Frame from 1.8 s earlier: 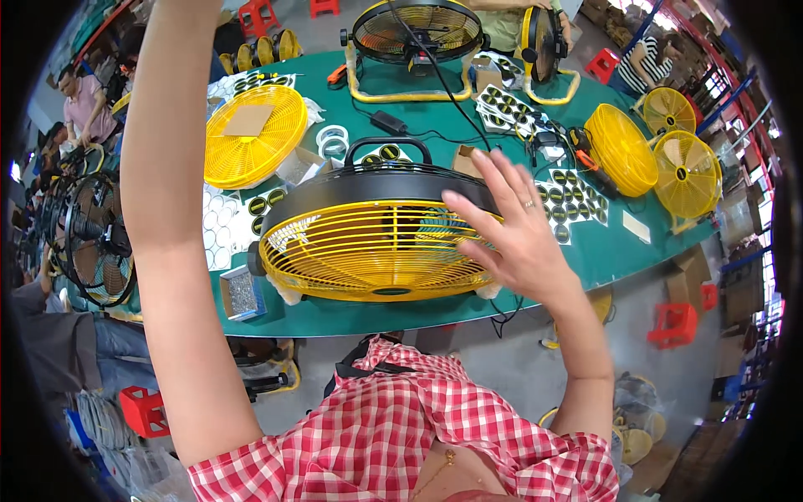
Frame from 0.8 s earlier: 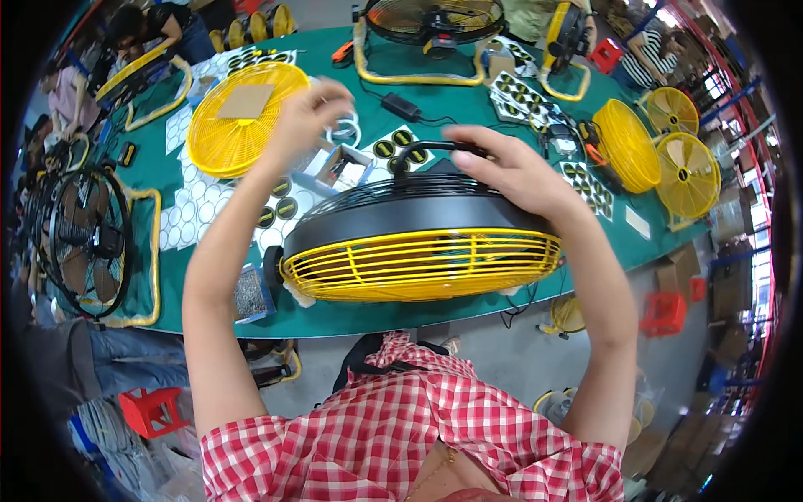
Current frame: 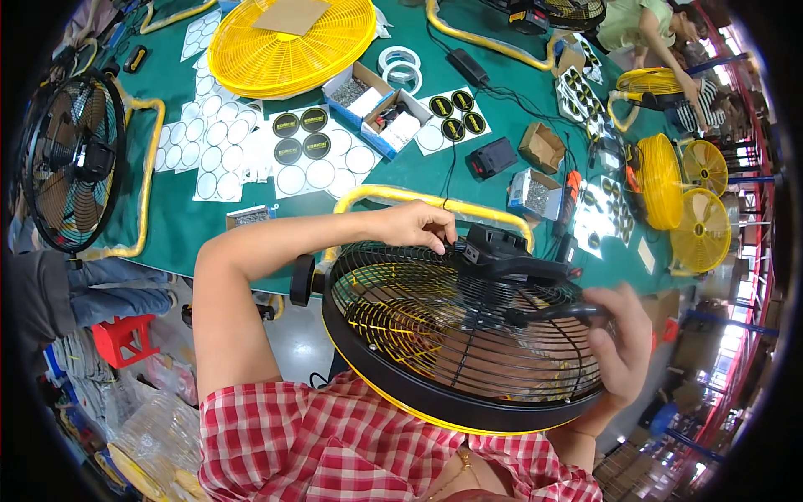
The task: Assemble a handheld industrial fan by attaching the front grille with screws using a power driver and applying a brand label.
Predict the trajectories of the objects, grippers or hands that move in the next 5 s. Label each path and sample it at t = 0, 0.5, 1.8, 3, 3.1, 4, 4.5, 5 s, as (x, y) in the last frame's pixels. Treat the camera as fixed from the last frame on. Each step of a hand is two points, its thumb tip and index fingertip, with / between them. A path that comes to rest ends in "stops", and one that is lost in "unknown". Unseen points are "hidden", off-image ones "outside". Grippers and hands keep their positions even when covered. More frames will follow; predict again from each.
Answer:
black fan with yellow front grille: (462, 333) (465, 324) (584, 419) (510, 345) (502, 328) (510, 323) stops
red and black screwdriver: (566, 274) (566, 274) (566, 274) (566, 274) (566, 274) (566, 274) (607, 252) hidden
black power cable: (449, 182) (450, 170) (632, 134) (577, 175) (577, 175) (577, 175) hidden hidden
left hand: (440, 250)/(447, 243) (447, 241)/(449, 229) (704, 180)/(703, 152) (513, 317)/(512, 313) (490, 311)/(487, 308) (491, 323)/(487, 317) (433, 347)/(429, 338) (372, 364)/(365, 356)
right hand: (590, 333)/(593, 293) (589, 327)/(594, 288) (627, 470)/(639, 456) (514, 345)/(510, 349) (509, 329)/(505, 331) (564, 298)/(566, 291) (597, 241)/(596, 236) (548, 182)/(545, 178)

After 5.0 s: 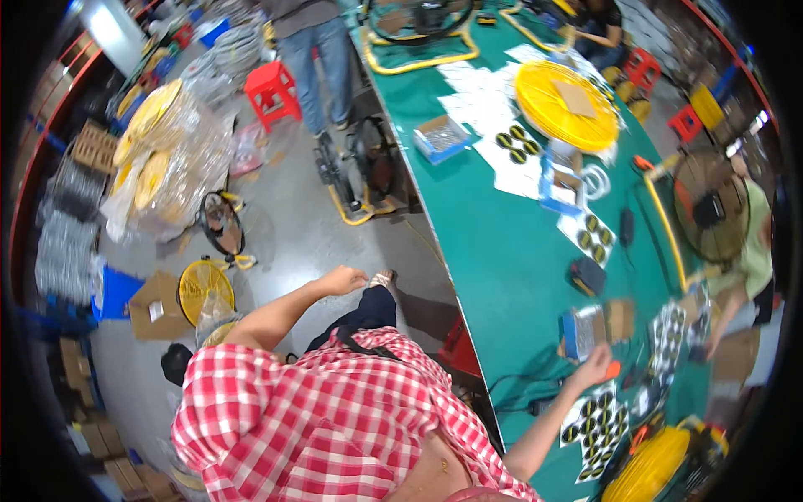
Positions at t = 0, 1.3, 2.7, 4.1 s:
black fan with yellow stand, no front grille: (417, 15) (415, 6) (712, 253) hidden
left hand: (363, 285)/(366, 279) outside (737, 265)/(733, 252) (327, 175)/(321, 191)
right hand: (600, 348)/(600, 345) (432, 277)/(433, 275) (488, 299)/(493, 296) (467, 249)/(466, 253)

